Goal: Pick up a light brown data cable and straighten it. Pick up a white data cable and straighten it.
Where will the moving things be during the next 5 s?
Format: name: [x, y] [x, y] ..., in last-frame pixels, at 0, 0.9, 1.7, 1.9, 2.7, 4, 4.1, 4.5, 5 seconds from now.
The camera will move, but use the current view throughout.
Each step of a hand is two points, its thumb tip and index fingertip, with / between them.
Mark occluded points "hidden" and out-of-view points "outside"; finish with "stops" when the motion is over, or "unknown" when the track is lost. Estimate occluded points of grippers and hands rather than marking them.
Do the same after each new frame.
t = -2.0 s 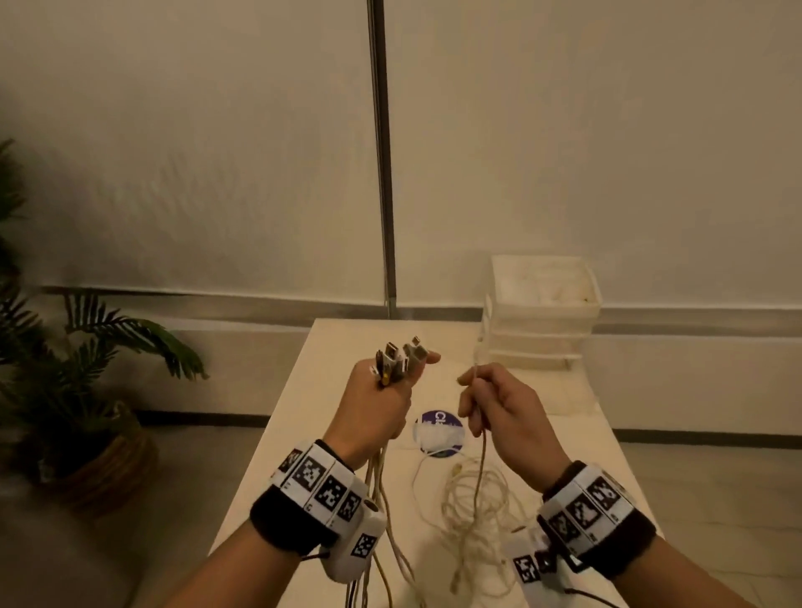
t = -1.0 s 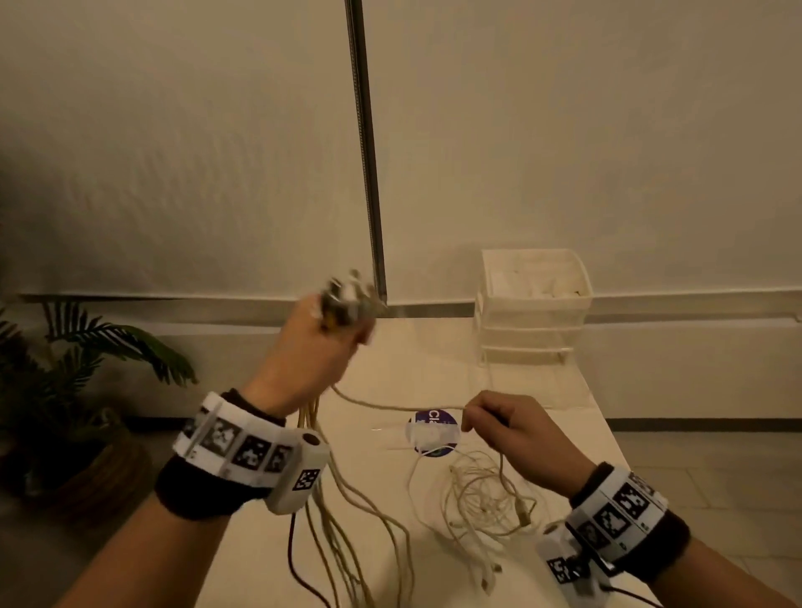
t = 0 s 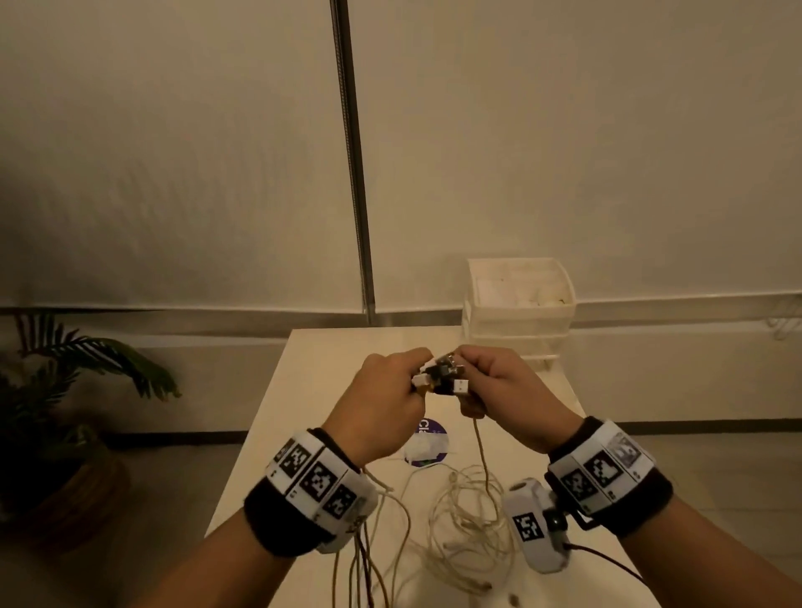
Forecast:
bundle of data cables: [363, 533] [343, 548] [308, 543] [333, 570] [369, 515] [373, 450] [371, 450] [319, 406] [334, 451]
light brown data cable: [479, 439] [449, 398] outside outside hidden hidden hidden hidden hidden
white data cable: [466, 527] [466, 527] [466, 527] [466, 527] [483, 531] [404, 420] [401, 423] [374, 398] [473, 441]
left hand: [411, 383]/[436, 386] [384, 381]/[410, 388] [353, 401]/[367, 429] [386, 430]/[400, 460] [387, 380]/[410, 418] [405, 314]/[434, 307] [405, 313]/[434, 302] [287, 257]/[302, 316] [374, 355]/[387, 374]
right hand: [450, 360]/[449, 389] [465, 402]/[447, 424] unknown

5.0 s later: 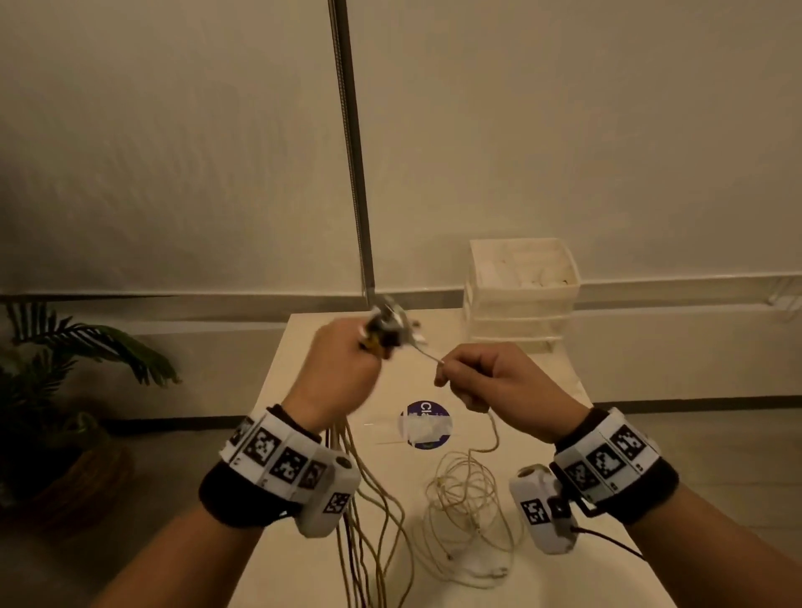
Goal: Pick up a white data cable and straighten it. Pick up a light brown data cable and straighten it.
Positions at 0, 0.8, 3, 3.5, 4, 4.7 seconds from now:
bundle of data cables: [341, 439] [311, 395] hidden hidden [313, 569] [365, 431]
white data cable: [493, 429] [410, 351] hidden hidden hidden hidden
light brown data cable: hidden hidden [432, 541] [436, 548] [462, 500] [435, 401]
left hand: [381, 339]/[394, 359] [306, 273]/[325, 260] unknown
right hand: [446, 364]/[441, 389] [448, 393]/[446, 417] unknown

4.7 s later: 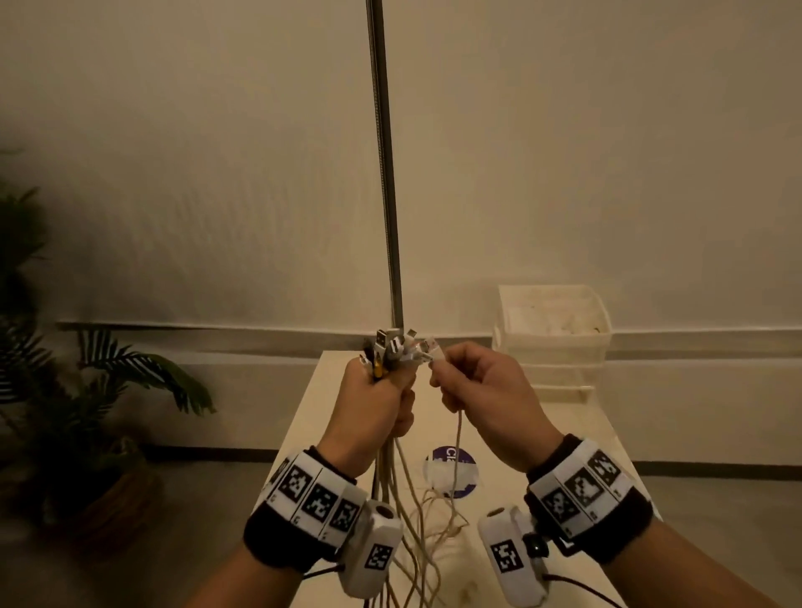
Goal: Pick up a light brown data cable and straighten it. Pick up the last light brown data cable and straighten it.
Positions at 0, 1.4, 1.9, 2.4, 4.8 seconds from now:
bundle of data cables: [388, 470] [360, 519] [371, 496] [326, 580] hidden
light brown data cable: [457, 445] [490, 475] [474, 406] [448, 401] hidden
light brown data cable with yellow plug: [482, 579] [482, 579] [482, 579] [482, 579] [528, 568]
left hand: [411, 361]/[420, 372] [433, 422]/[449, 414] [389, 387]/[416, 396] [343, 383]/[365, 373] unknown
right hand: [438, 365]/[430, 369] [457, 411]/[463, 434] [478, 412]/[478, 440] [494, 426]/[507, 458] [529, 524]/[510, 518]

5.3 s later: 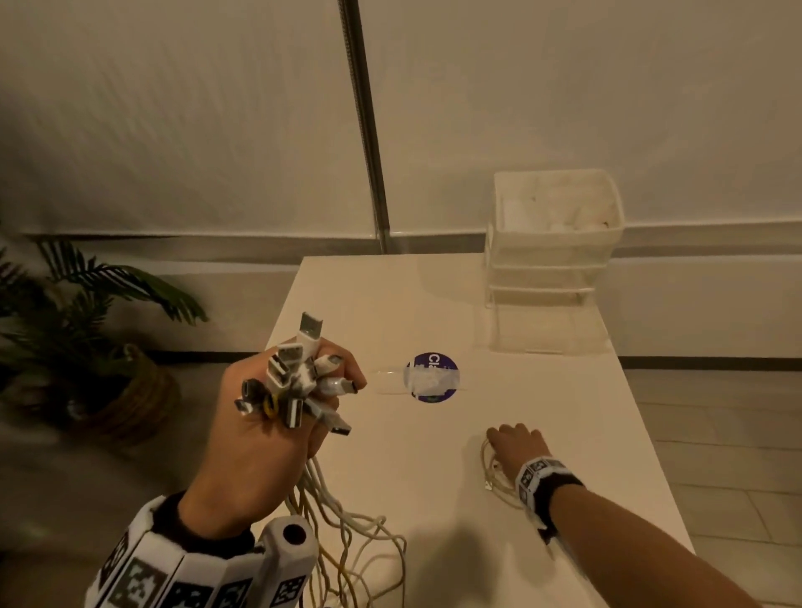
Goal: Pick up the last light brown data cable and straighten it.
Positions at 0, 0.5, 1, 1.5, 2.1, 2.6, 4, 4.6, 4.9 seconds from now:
bundle of data cables: hidden [326, 454] [335, 459] [327, 482] [262, 510] [315, 488] [287, 438] [349, 521] [329, 505]
light brown data cable with yellow plug: [496, 474] [524, 430] [421, 481] [376, 504] [437, 469] [485, 486] [403, 387] [440, 356] [456, 340]
right hand: [506, 450]/[496, 440] [514, 352]/[505, 376] [440, 362]/[413, 375] [376, 383]/[338, 370] [498, 422]/[510, 459] [473, 383]/[476, 429] [472, 444]/[473, 474] [459, 401]/[452, 414] [476, 375]/[463, 389]

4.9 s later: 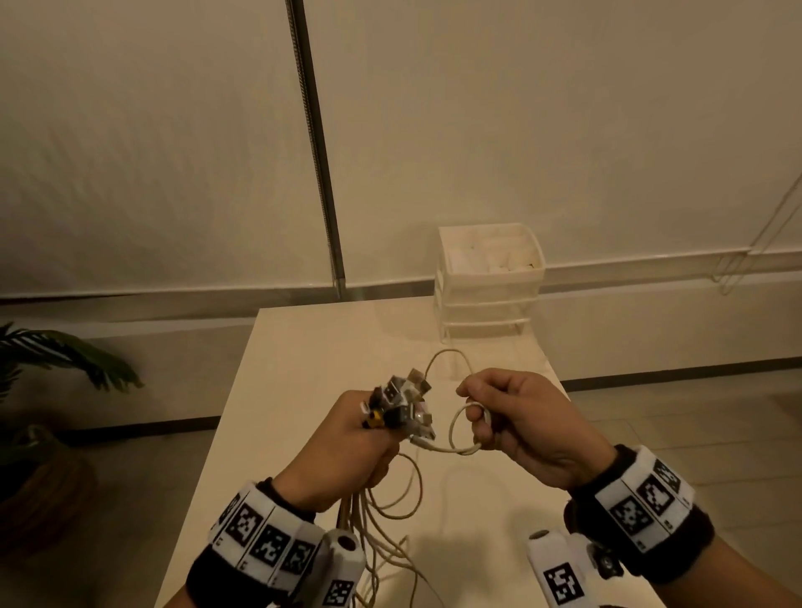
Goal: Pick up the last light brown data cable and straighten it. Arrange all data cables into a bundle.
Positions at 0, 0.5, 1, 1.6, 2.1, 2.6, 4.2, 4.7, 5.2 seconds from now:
bundle of data cables: [358, 511] [362, 519] [374, 518] [366, 523] [335, 491] [311, 490] hidden hidden outside
light brown data cable with yellow plug: [451, 352] [448, 341] [443, 325] [435, 319] [431, 324] [412, 415] hidden hidden hidden
left hand: [411, 422]/[421, 436] [412, 440]/[442, 428] [438, 432]/[423, 436] [421, 411]/[431, 403] [381, 375]/[379, 374] [347, 372]/[366, 384] unknown
right hand: [467, 382]/[457, 394] [458, 366]/[445, 374] [455, 376]/[442, 384] [444, 403]/[435, 402] [473, 386]/[460, 398] [429, 444]/[429, 468] unknown

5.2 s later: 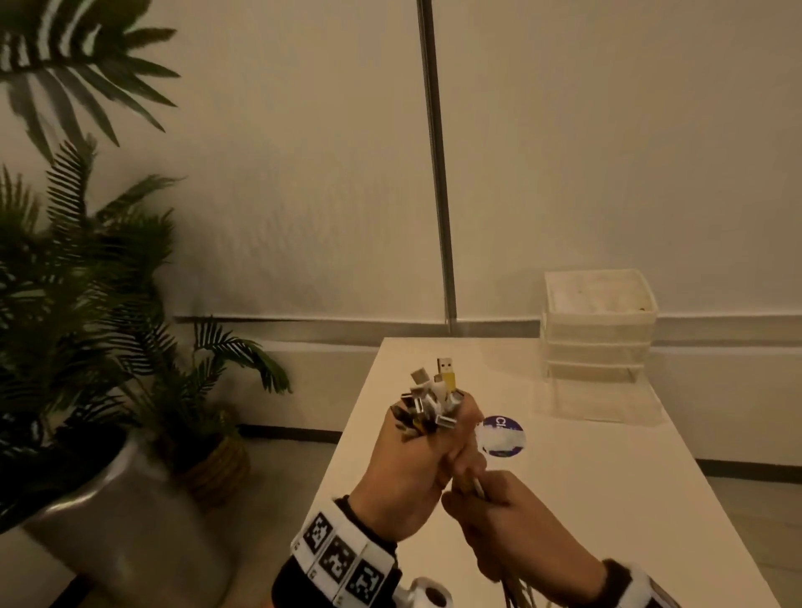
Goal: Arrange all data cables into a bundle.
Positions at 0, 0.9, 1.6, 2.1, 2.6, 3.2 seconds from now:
bundle of data cables: [471, 486] [411, 427] [453, 411] [485, 372] [516, 340] [522, 391]
left hand: [490, 415]/[473, 429] [383, 452]/[393, 374] [442, 410]/[440, 416] [445, 349]/[464, 347] [462, 352]/[474, 357] [523, 406]/[542, 406]
right hand: [445, 503]/[473, 525] [402, 435]/[436, 467] [447, 432]/[476, 449] [479, 455]/[507, 479] [518, 395]/[531, 447] [472, 436]/[530, 347]

